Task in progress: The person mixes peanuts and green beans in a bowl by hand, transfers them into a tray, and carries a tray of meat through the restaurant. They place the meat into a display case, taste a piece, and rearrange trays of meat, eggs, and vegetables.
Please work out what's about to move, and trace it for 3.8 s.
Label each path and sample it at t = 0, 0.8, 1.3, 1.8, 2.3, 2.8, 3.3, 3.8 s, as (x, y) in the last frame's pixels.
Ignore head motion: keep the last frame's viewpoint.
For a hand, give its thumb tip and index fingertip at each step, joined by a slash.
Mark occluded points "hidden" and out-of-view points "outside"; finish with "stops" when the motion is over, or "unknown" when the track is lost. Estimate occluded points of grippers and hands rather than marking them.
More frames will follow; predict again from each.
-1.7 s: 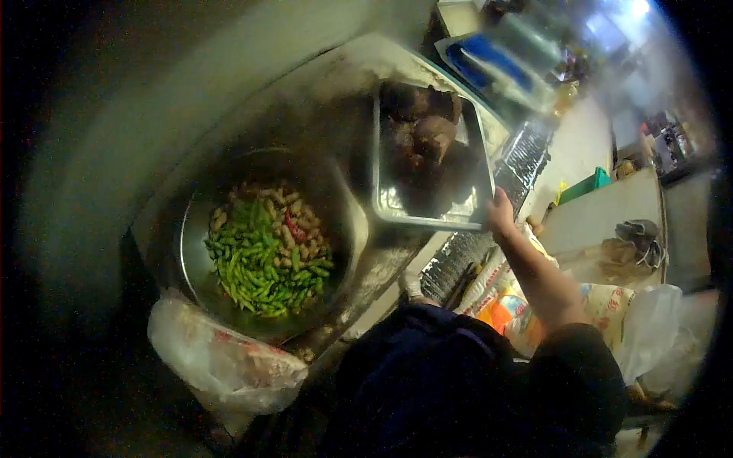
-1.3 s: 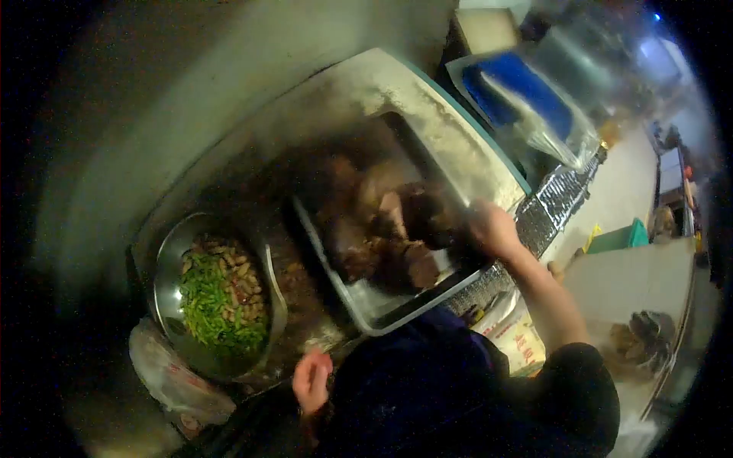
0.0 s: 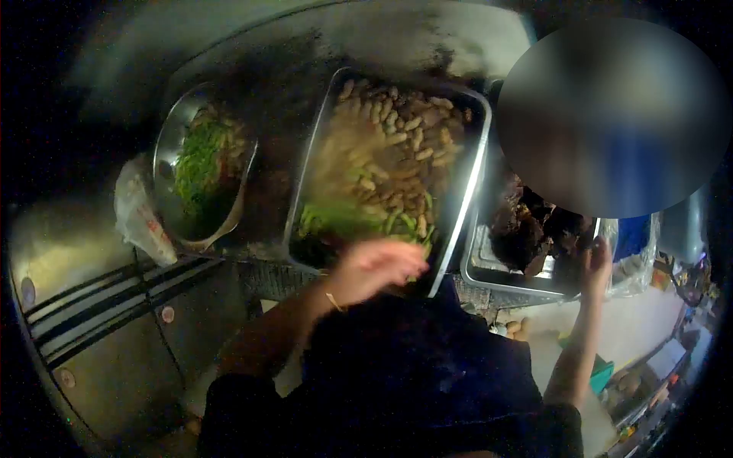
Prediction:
metal tray of cooked meat: (536, 229) (535, 185) stops
left hand: (401, 265)/(414, 258) (353, 191)/(350, 177) (327, 211)/(336, 180) (188, 184)/(186, 169) (215, 158)/(212, 135) (212, 175)/(215, 155) (231, 174)/(234, 162) (210, 153)/(213, 153)
right hand: (589, 254)/(596, 239) (360, 225)/(383, 189) (402, 203)/(427, 170) (244, 231)/(230, 205) (238, 221)/(245, 198) (249, 164)/(254, 139) (256, 186)/(252, 161) (235, 219)/(229, 201)

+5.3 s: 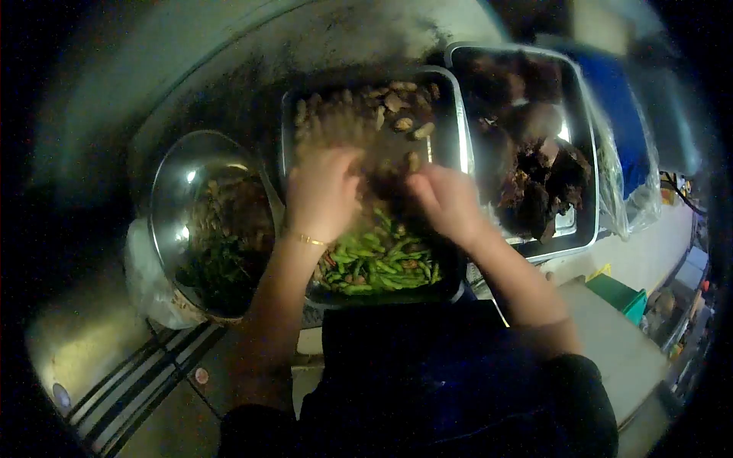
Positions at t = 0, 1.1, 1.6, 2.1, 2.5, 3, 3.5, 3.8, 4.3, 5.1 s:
left hand: (353, 178)/(353, 151) (354, 176)/(349, 169) (363, 245)/(358, 223) (353, 256)/(355, 244) (372, 265)/(369, 259) (337, 301)/(338, 284) (323, 285)/(320, 266) (332, 272)/(320, 248) (323, 268)/(317, 248) (288, 304)/(281, 293)
right hand: (412, 185)/(419, 182) (432, 206)/(427, 180) (404, 253)/(395, 245) (402, 235)/(404, 224) (403, 271)/(398, 256) (502, 439)/(490, 434) (508, 454)/outside (510, 406)/(507, 414) (518, 262)/(513, 243) (492, 287)/(491, 281)

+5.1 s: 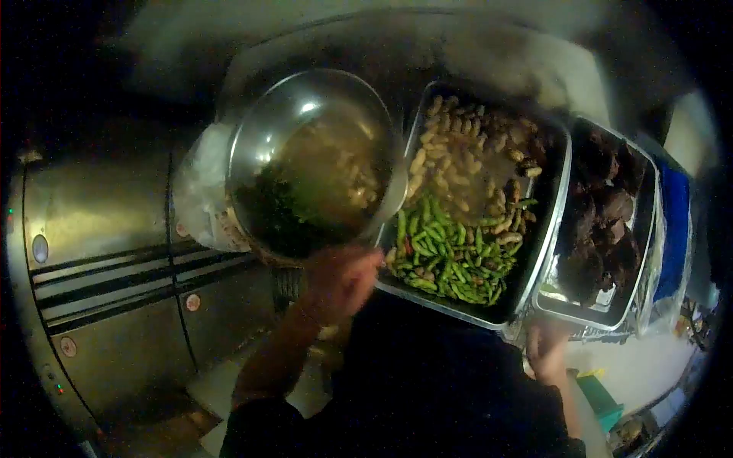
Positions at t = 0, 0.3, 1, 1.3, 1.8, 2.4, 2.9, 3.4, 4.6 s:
metal tray for peanuts and green beans: (472, 204) (472, 204) (482, 216) (473, 216) (489, 155) (354, 68) (351, 75) (493, 134) (478, 197)
left hand: (369, 264)/(372, 250) (300, 143)/(299, 129) (330, 162)/(344, 141) (321, 172)/(334, 147) (309, 197)/(316, 169) (245, 108)/(269, 101) (251, 117)/(264, 107) (279, 179)/(260, 132) (243, 238)/(234, 218)
right hand: (533, 328)/(534, 323) (482, 335)/(483, 330) (443, 289)/(442, 280) (468, 311)/(465, 300) (529, 328)/(533, 313) (419, 132)/(459, 83) (441, 187)/(487, 146) (510, 247)/(515, 244) (384, 210)/(406, 192)

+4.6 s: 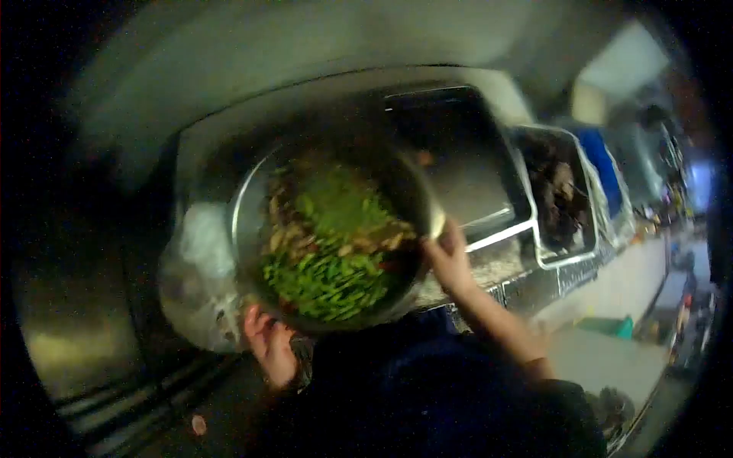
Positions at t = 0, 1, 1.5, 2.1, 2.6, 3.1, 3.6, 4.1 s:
round steel bowl: (337, 232) (334, 245) (320, 253) (327, 251) (346, 241) (346, 246) (383, 217) (411, 158)
left hand: (279, 325)/(254, 305) (271, 312)/(269, 306) (263, 310)/(260, 312) (267, 317)/(262, 314) (280, 306)/(274, 300) (257, 293)/(240, 275) (354, 188)/(357, 142) (610, 239)/(535, 80)
right hand: (426, 240)/(436, 218) (463, 255)/(468, 242) (443, 175)/(444, 160) (504, 239)/(506, 237) (452, 218)/(452, 194) (456, 234)/(461, 217) (491, 285)/(479, 258) (500, 287)/(481, 252)

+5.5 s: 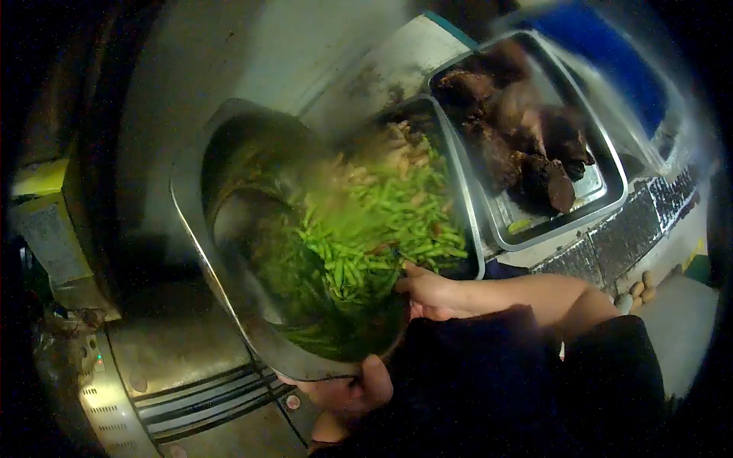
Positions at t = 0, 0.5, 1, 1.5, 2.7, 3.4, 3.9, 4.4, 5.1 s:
metal tray of cooked meat: (527, 137) (527, 137) (527, 137) (527, 137) (527, 137) (527, 137) (532, 145) (530, 162) (537, 145)
round steel bowl: (286, 243) (273, 239) (252, 237) (224, 236) (277, 201) stops
metal tray for peanuts and green beans: (401, 195) (401, 195) (401, 195) (401, 195) (374, 209) (406, 190) (409, 201) (392, 221) (375, 227)
left hand: (376, 358)/(346, 323) (396, 371)/(386, 326) (362, 378)/(334, 346) (279, 369)/(248, 367) (336, 268)/(331, 249) (346, 242)/(338, 231) (346, 239)/(340, 231) (331, 254)/(325, 247) (452, 152)/(455, 148)
right hand: (395, 288)/(384, 271) (382, 277)/(375, 280) (365, 269)/(363, 281) (346, 286)/(340, 268) (366, 280)/(357, 253) (445, 244)/(447, 200) (617, 175)/(622, 155) (591, 192)/(593, 170) (596, 149)/(595, 133)

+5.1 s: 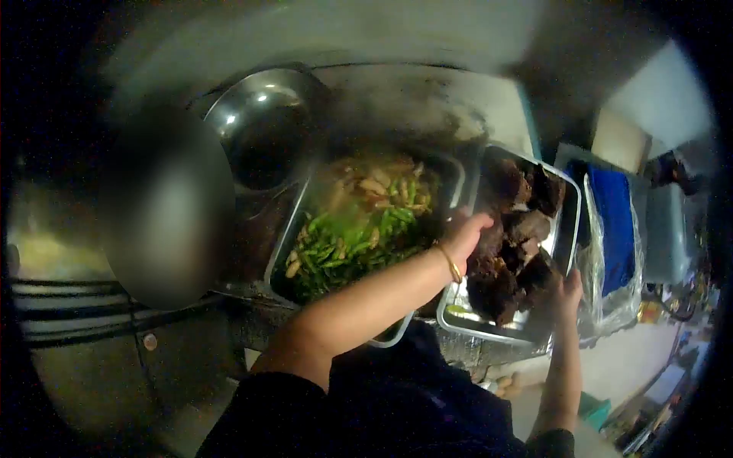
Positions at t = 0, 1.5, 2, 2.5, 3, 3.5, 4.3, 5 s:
metal tray of cooked meat: (515, 244) (310, 294) (511, 303) (577, 391) (613, 392) (650, 366) (656, 392) (649, 411)
left hand: (485, 222)/(487, 219) (305, 177)/(326, 180) (531, 277)/(531, 252) (618, 371)/(614, 368) (647, 373)/(644, 372) (672, 356)/(670, 354) (676, 379)/(675, 378) unknown
right hand: (559, 279)/(566, 268) (428, 280)/(435, 265) (540, 393)/(551, 376) (573, 446)/(578, 441) (611, 425)/(610, 424) (646, 396)/(646, 395) (658, 403)/(655, 405) (655, 415)/(652, 420)

